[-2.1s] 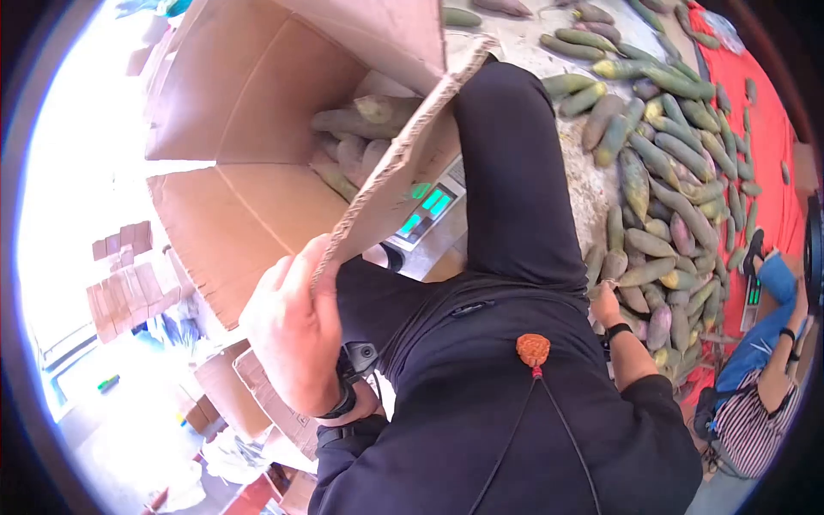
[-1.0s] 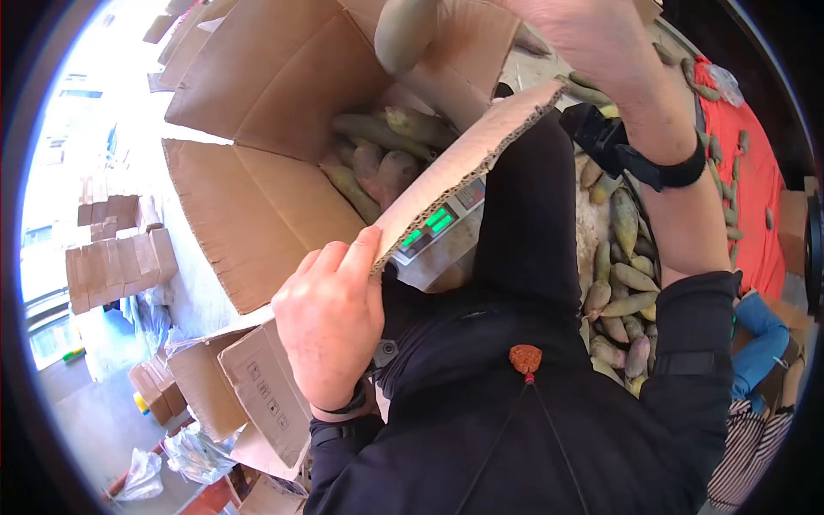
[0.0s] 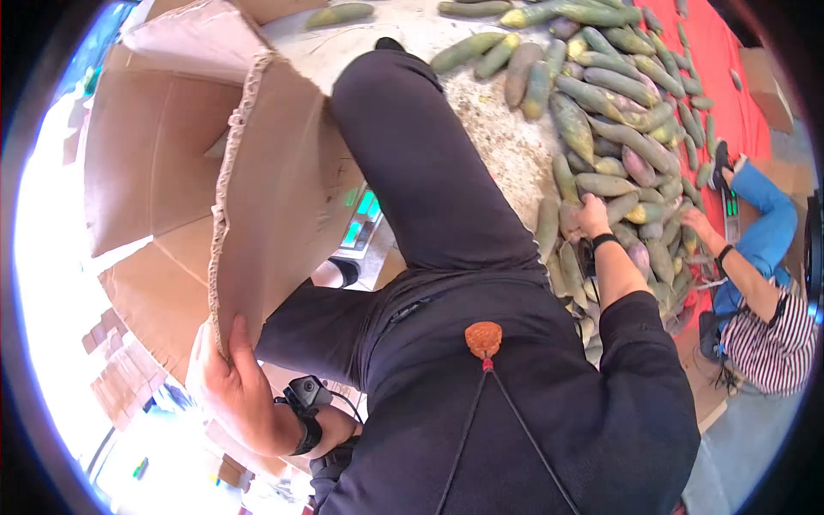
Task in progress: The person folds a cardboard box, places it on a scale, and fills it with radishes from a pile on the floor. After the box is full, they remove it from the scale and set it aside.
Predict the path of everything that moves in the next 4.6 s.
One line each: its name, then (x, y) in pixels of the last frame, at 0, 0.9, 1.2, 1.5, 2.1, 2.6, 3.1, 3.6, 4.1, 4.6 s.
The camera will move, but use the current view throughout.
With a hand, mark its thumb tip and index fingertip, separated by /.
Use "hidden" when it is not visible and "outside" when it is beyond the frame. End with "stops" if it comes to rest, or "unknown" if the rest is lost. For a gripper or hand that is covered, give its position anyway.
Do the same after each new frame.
brown cardboard box: (225, 187) (230, 192) (229, 189) (233, 187) (223, 190) (224, 191) (222, 209) (229, 208) (237, 192) (215, 167)
purple-green radish: (570, 221) (563, 221) (557, 109) outside (305, 145) stops
left hand: (232, 318)/(224, 308) (231, 316)/(218, 302) (233, 322)/(220, 308) (237, 325)/(223, 312) (233, 319)/(223, 306) (230, 314)/(224, 301) (234, 318)/(223, 303) (232, 313)/(217, 298) (183, 390)/(153, 389) (244, 440)/(221, 453)
right hand: (576, 211)/(583, 198) (560, 213)/(576, 187) (571, 120)/(592, 87) unknown

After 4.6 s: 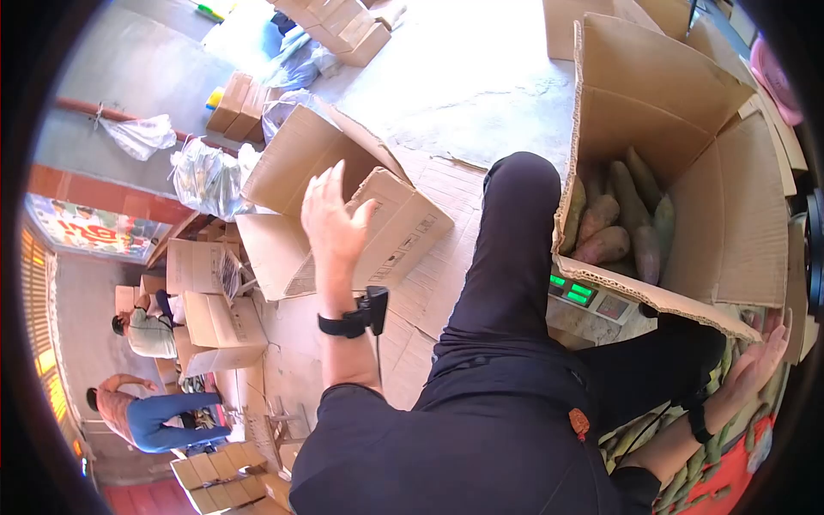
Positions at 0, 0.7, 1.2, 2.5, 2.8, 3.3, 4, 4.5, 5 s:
brown cardboard box: (663, 200) (659, 193) (656, 194) (628, 211) (630, 211) (622, 211) (634, 210) (642, 190) (639, 173)
brown cardboard box: (348, 212) (348, 212) (371, 189) (596, 0) outside (595, 4) (556, 3) stops
left hand: (367, 201)/(338, 163) (366, 95)/(321, 86) (344, 132)/(341, 141) (593, 16)/(586, 1) (547, 27)/outside (571, 27)/(557, 21) (605, 94)/(588, 72) (535, 119)/(534, 115) (522, 93)/(518, 106)
right hand: (781, 333)/(785, 311) (785, 302)/(784, 282) (798, 301)/(794, 268) (783, 311)/(777, 272) (785, 309)/(777, 272) (785, 295)/(775, 260) (778, 272)/(769, 255) (782, 232)/(777, 242) (763, 179)/(756, 184)

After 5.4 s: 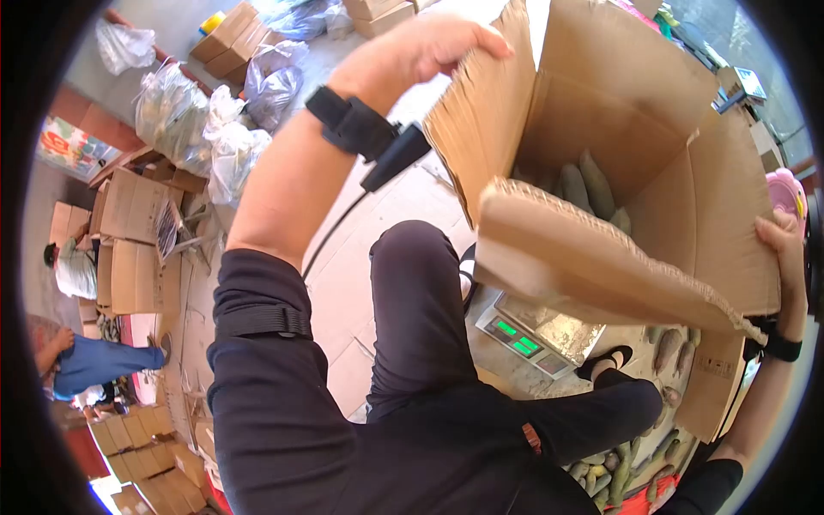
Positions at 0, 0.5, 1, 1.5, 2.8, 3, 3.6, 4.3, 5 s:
brown cardboard box: (605, 180) (377, 151) (276, 332) (379, 327) (379, 327) (379, 327) (379, 327) (379, 327) hidden
brown cardboard box: (629, 87) (629, 87) (629, 87) (629, 87) (640, 121) (640, 138) (636, 178) (693, 303) (676, 373)
left hand: (512, 50)/(510, 54) (225, 153)/(233, 151) (226, 390)/(230, 394) (214, 279)/(212, 287) (617, 124)/(616, 116) (627, 122)/(625, 111) (648, 92)/(642, 81) (660, 350)/(670, 336) (620, 419)/(628, 409)
right hand: (759, 223)/(749, 221) (545, 97)/(558, 106) (297, 279)/(310, 272) (498, 213)/(507, 221) (611, 321)/(613, 313) (610, 320)/(612, 313) (611, 315)/(613, 300) (571, 369)/(574, 363) (576, 408)/(579, 393)

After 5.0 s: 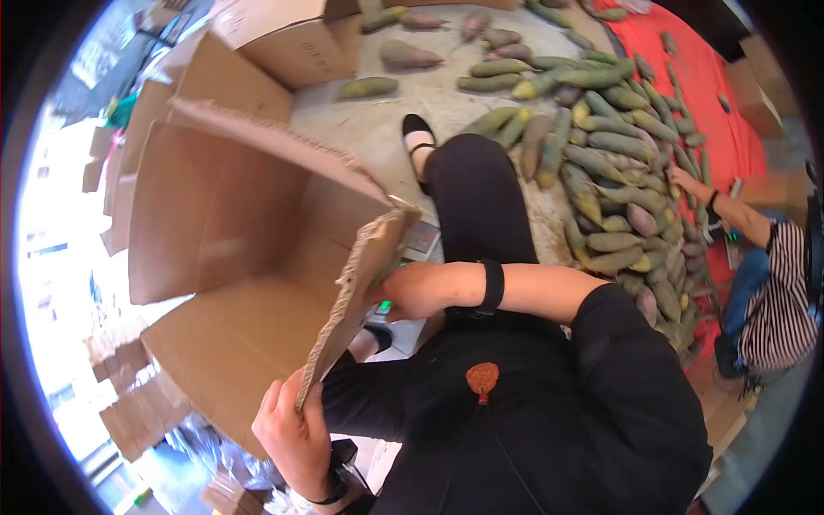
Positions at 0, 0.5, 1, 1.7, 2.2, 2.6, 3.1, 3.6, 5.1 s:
brown cardboard box: (270, 251) (276, 272) (275, 260) (269, 247) (261, 255) (274, 271) (243, 284) (290, 248) (264, 305)
green radish: (614, 260) (614, 260) (614, 260) (615, 242) (598, 185) (741, 361) hidden hidden hidden
green radish: (575, 241) (575, 241) (575, 241) (575, 241) (575, 241) (575, 241) (575, 241) (578, 237) (273, 175)
left hand: (316, 389)/(305, 375) (306, 376)/(292, 368) (310, 377)/(301, 376) (323, 383)/(310, 370) (318, 385)/(300, 369) (321, 386)/(305, 376) (330, 381)/(310, 373) (324, 373)/(304, 368) (320, 377)/(306, 371)
right hand: (397, 314)/(384, 301) (587, 175)/(582, 168) (579, 270)/(577, 265) (589, 254)/(591, 254) (629, 164)/(616, 176) (552, 131)/(491, 196) (337, 323)/(352, 300) (586, 221)/(585, 216) (298, 250)/(302, 63)

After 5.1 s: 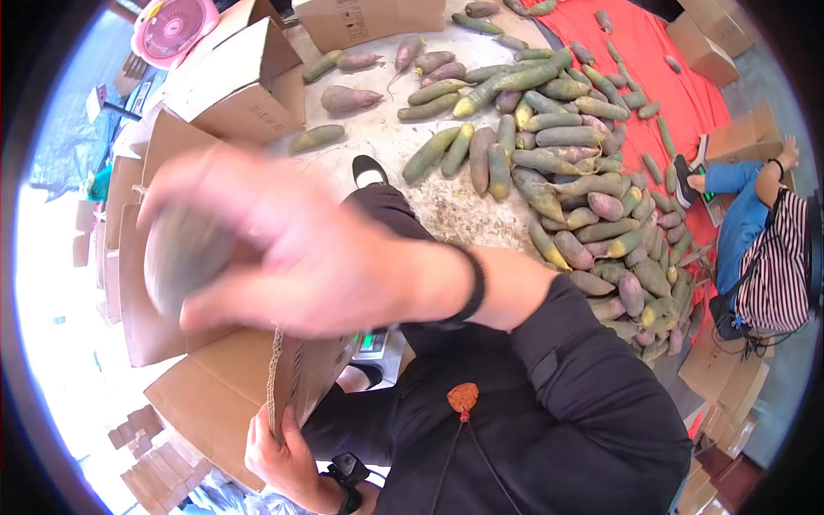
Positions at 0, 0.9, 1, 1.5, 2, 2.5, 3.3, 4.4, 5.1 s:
brown cardboard box: (238, 354) (259, 304) (262, 301) (256, 306) (249, 300) (238, 310) (259, 306) (251, 291) (256, 299)
long green radish: (548, 299) (548, 299) (548, 299) (540, 290) (531, 269) (303, 120) hidden hidden hidden
left hand: (285, 409)/(274, 405) (274, 401)/(263, 397) (275, 405)/(263, 399) (269, 408)/(261, 400) (273, 407)/(268, 403) (281, 407)/(273, 405) (276, 405)/(266, 399) (265, 409)/(255, 404) (265, 405)/(255, 399)
right hand: (196, 305)/(158, 208) (549, 255)/(555, 257) (550, 280)/(559, 280) (535, 318)/(549, 310) (532, 277)/(531, 281) (364, 197)/(351, 129) (475, 216)/(475, 206) (508, 315)/(509, 314) (539, 304)/(541, 300)

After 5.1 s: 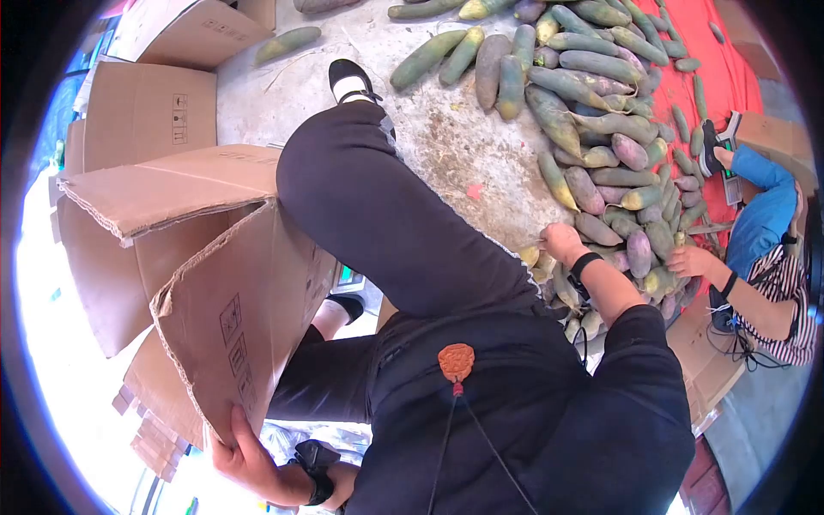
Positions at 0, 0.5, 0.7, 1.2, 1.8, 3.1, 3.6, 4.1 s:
brown cardboard box: (200, 277) (198, 285) (192, 286) (163, 313) (182, 351) (157, 298) (147, 318) (169, 325)
yellow-green radish: (529, 256) (518, 191) (515, 184) (511, 77) (138, 296) (191, 213) (191, 213) hidden
yellow-green radish: hidden (493, 232) (493, 232) (493, 232) (493, 232) (498, 157) outside hidden
left hand: (230, 409)/(219, 398) (236, 408)/(223, 402) (238, 410)/(228, 407) (236, 409)/(220, 408) (242, 413)/(230, 412) (239, 411)/(228, 412) (234, 413)/(224, 418) (241, 411)/(231, 411)
right hand: (541, 248)/(544, 243) (556, 168)/(565, 166) (551, 157)/(557, 154) (558, 66)/(555, 75) (85, 402)/(81, 378) (479, 176)/(493, 162) unknown

